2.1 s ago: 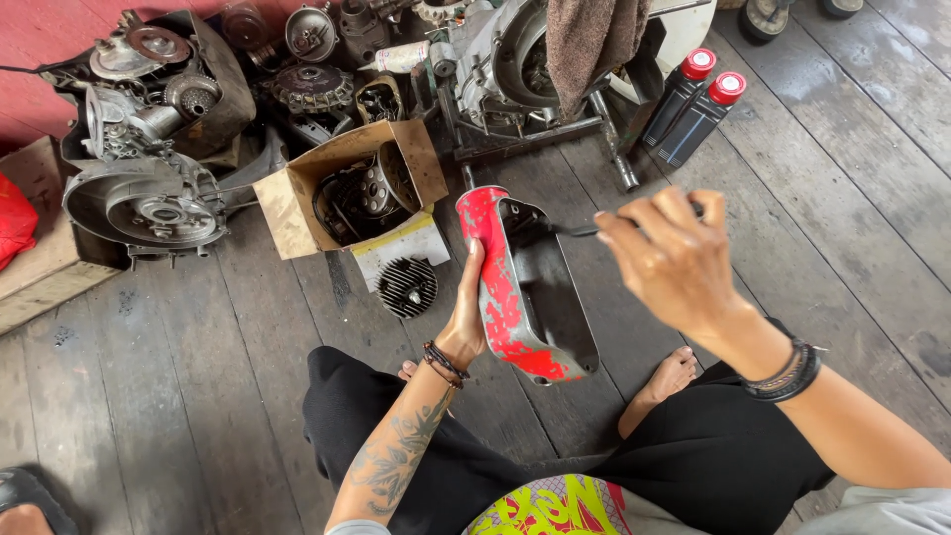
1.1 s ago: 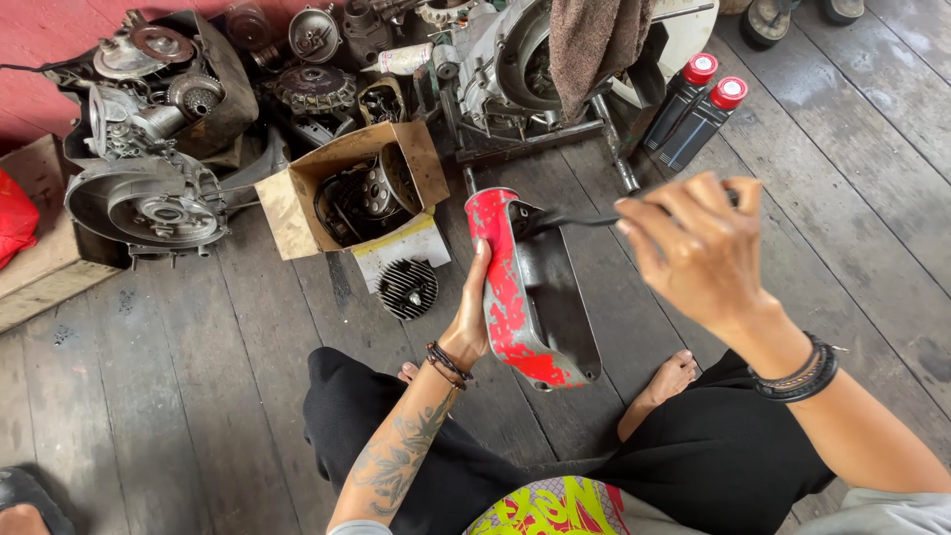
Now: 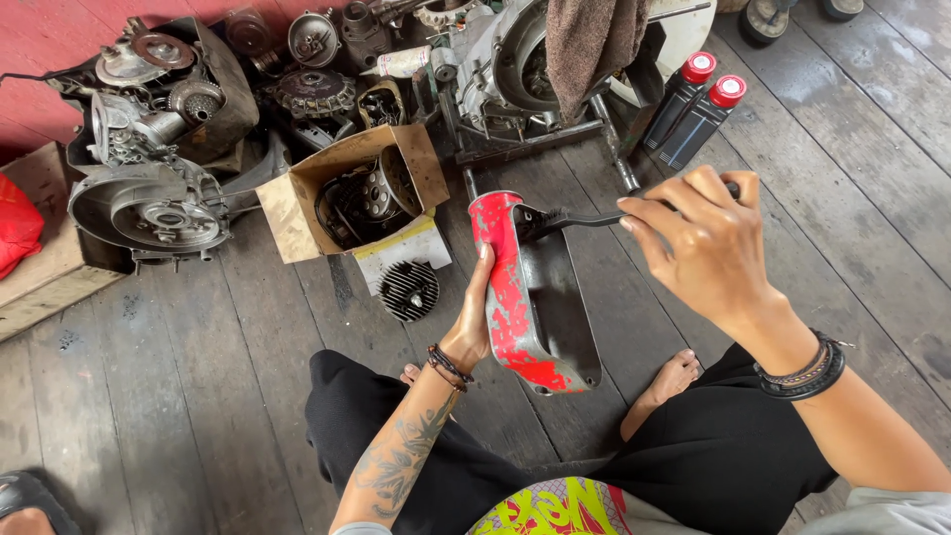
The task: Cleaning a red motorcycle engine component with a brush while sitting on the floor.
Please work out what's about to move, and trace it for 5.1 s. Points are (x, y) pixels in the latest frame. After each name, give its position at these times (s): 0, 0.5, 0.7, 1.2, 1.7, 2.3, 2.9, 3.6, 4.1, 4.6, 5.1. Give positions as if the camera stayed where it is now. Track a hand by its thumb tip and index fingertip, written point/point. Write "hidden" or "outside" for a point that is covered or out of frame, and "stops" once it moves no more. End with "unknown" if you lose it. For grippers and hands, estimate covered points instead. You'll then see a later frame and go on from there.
red metal engine housing: (532, 294) (533, 294) (534, 295) (535, 297) (536, 328) (542, 338) (528, 335) stops
black cleaning brush: (621, 217) (598, 233) (613, 221) (601, 234) (607, 245) (605, 260) (612, 250) (615, 247) (605, 250) (598, 253) (597, 256)
left hand: (482, 249)/(521, 265) (483, 242)/(523, 261) (483, 248)/(521, 265) (478, 240)/(529, 259) (483, 267)/(535, 285) (489, 273)/(541, 289) (482, 271)/(534, 284) stops
right hand: (626, 209)/(629, 209) (597, 228)/(594, 230) (613, 215)/(613, 213) (603, 227)/(599, 226) (608, 234)/(608, 238) (604, 251)/(611, 254) (624, 247)/(615, 238) (625, 248)/(617, 238) (618, 252)/(605, 242) (609, 255)/(596, 245) (606, 253)/(597, 241)

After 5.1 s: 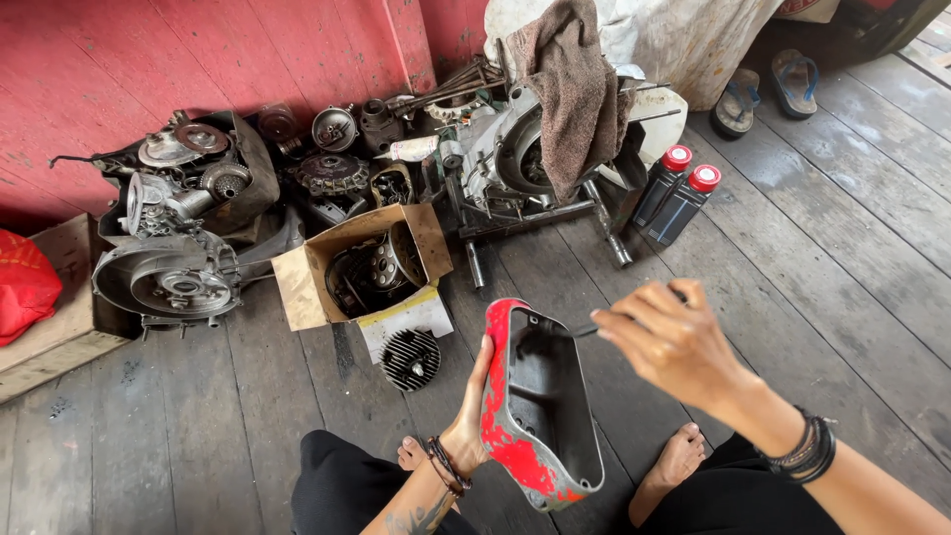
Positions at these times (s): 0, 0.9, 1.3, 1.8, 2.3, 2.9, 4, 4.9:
red metal engine housing: (539, 404) (551, 414) (533, 369) (522, 364) (509, 358) (492, 346) (471, 340) (493, 350)
black cleaning brush: (597, 328) (591, 314) (582, 343) (571, 360) (562, 358) (563, 371) (562, 389) (554, 346)
left hand: (487, 341)/(536, 355) (506, 345)/(551, 368) (508, 335)/(508, 338) (480, 340)/(509, 334) (466, 338)/(489, 326) (444, 332)/(471, 318) (403, 330)/(444, 312) (440, 335)/(466, 321)
right hand: (606, 325)/(597, 315) (598, 317)/(584, 306) (583, 344)/(561, 324) (572, 360)/(558, 347) (572, 362)/(561, 354) (573, 374)/(560, 366) (578, 379)/(563, 394) (589, 351)/(574, 350)

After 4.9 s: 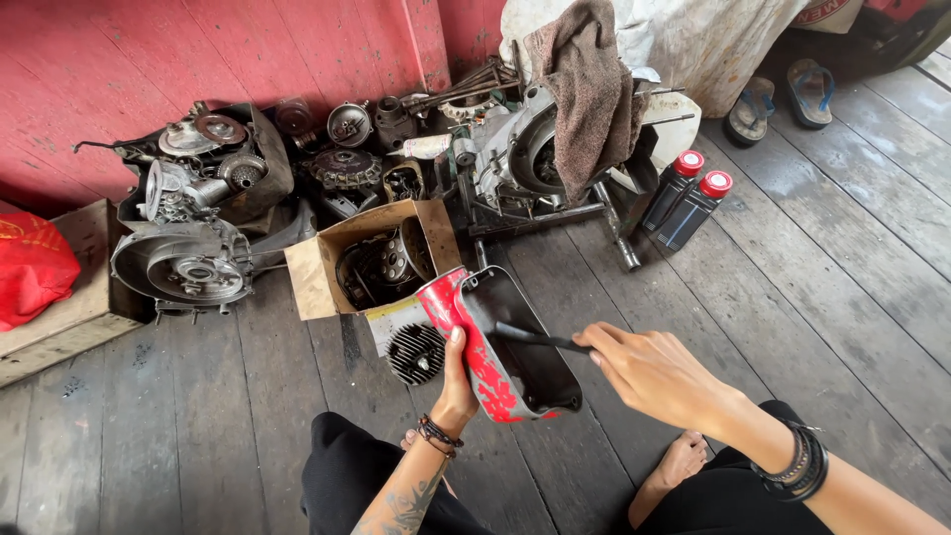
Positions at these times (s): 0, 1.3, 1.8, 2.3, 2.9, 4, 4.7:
red metal engine housing: (502, 346) (514, 350) (503, 346) (503, 346) (532, 364) (509, 350) (510, 351)
black cleaning brush: (565, 343) (560, 340) (564, 370) (564, 363) (568, 348) (565, 371) (570, 374)
left hand: (451, 328)/(476, 317) (468, 337)/(493, 323) (464, 335)/(486, 317) (461, 334)/(488, 317) (488, 346)/(512, 333) (468, 338)/(493, 320) (475, 339)/(496, 324)
right hand: (600, 350)/(585, 348) (598, 374)/(569, 336) (582, 384)/(574, 368) (577, 375)/(564, 353) (584, 358)/(566, 333) (582, 381)/(579, 375) (584, 380)/(579, 370)

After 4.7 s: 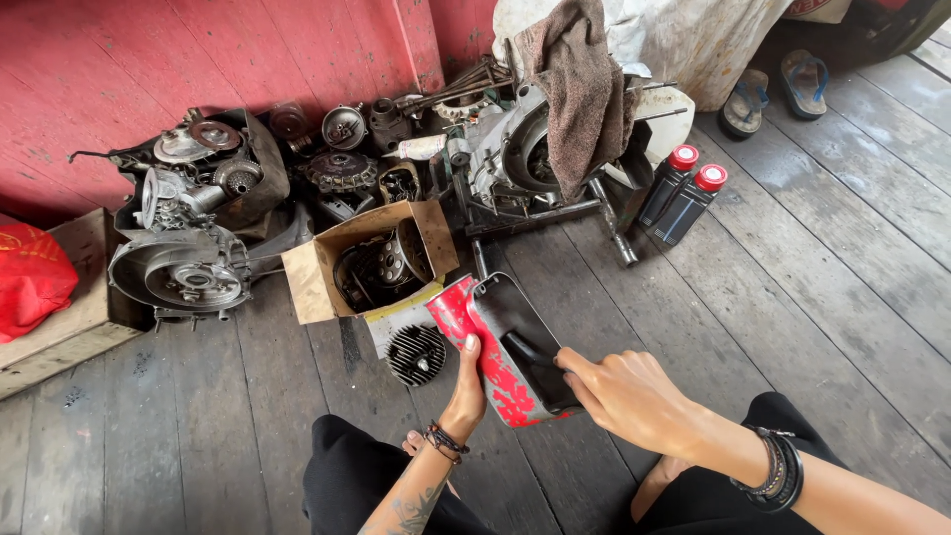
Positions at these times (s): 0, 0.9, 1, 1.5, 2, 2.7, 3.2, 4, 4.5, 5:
red metal engine housing: (505, 351) (511, 352) (500, 348) (502, 347) (499, 344) (512, 361) (484, 344) (417, 312) (473, 323) (504, 313)
black cleaning brush: (563, 372) (569, 374) (577, 383) (587, 389) (587, 386) (582, 338) (625, 293) (601, 351) (599, 298) (558, 271)
left hand: (470, 339)/(491, 324) (472, 338)/(491, 324) (463, 336)/(484, 319) (467, 336)/(492, 327) (465, 333)/(488, 321) (491, 350)/(495, 324) (454, 350)/(474, 337) (355, 336)/(387, 287) (493, 326)/(448, 281) (537, 313)/(484, 276)
right hand: (578, 377)/(572, 366) (584, 376)/(578, 374) (586, 385)/(580, 385) (592, 386)/(592, 385) (592, 388)/(599, 387) (601, 341)/(576, 341) (623, 297)/(617, 285) (632, 367)/(603, 344) (603, 350)/(590, 332) (550, 335)/(551, 310)

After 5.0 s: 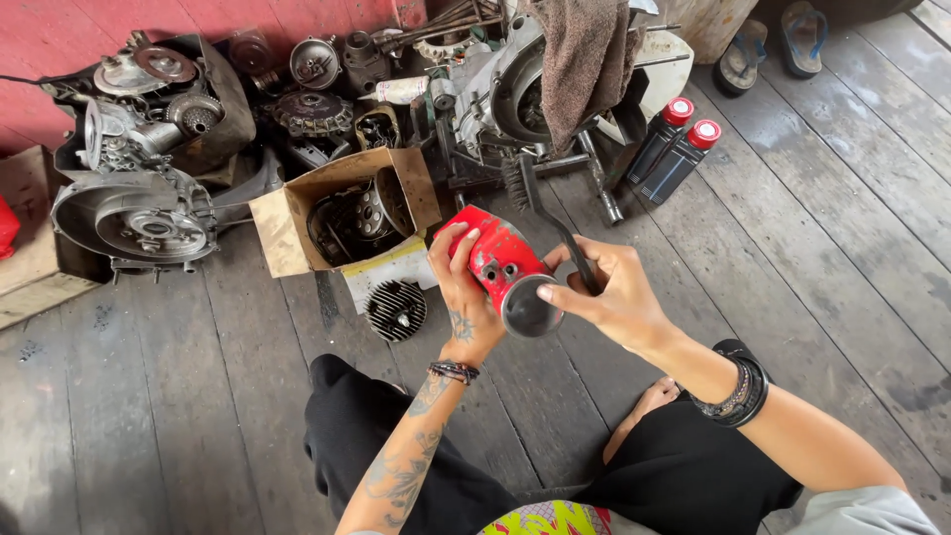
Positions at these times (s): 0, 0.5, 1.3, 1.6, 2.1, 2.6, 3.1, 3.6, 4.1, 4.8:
red metal engine housing: (496, 267) (516, 269) (428, 221) (426, 219) (404, 226) (401, 225) (417, 242) (460, 267) stops
black cleaning brush: (556, 224) (556, 239) (569, 301) (551, 292) (539, 295) (535, 305) (558, 305) (639, 269) (606, 278) (606, 262)
left hand: (530, 269)/(477, 228) (448, 231)/(475, 254) (368, 224)/(406, 196) (355, 226)/(406, 195) (335, 232)/(384, 195) (330, 235)/(377, 196) (346, 252)/(401, 214) (442, 318)/(480, 244) (478, 340)/(481, 232) (483, 331)/(479, 293)
right hand: (544, 292)/(546, 265) (550, 301)/(550, 276) (622, 343)/(596, 308) (590, 315)/(557, 296) (580, 318)/(546, 300) (579, 325)/(547, 309) (594, 324)/(562, 313) (643, 276)/(639, 264) (627, 277)/(630, 279) (642, 267)/(643, 273)

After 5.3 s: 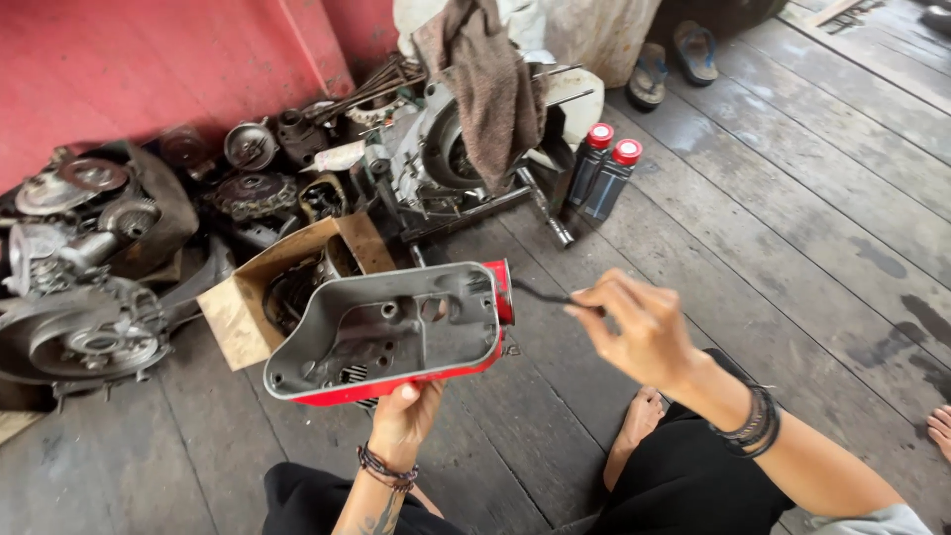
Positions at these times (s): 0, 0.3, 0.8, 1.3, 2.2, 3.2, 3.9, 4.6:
red metal engine housing: (391, 333) (411, 322) (405, 325) (439, 321) (391, 318) (391, 327) (398, 344) (354, 368)
black cleaning brush: (545, 297) (557, 300) (546, 305) (551, 307) (554, 299) (537, 325) (545, 336) (575, 307)
left hand: (422, 393)/(419, 353) (437, 383)/(436, 344) (429, 383)/(428, 343) (445, 379)/(450, 358) (410, 371)/(420, 344) (408, 389)/(407, 351) (420, 409)/(403, 282) (351, 444)/(323, 298)
right hand: (573, 305)/(585, 305) (582, 306)/(591, 300) (572, 308)/(582, 307) (570, 313)/(577, 313) (573, 306)/(587, 300) (556, 333)/(572, 337) (573, 329)/(570, 328) (606, 306)/(606, 300)

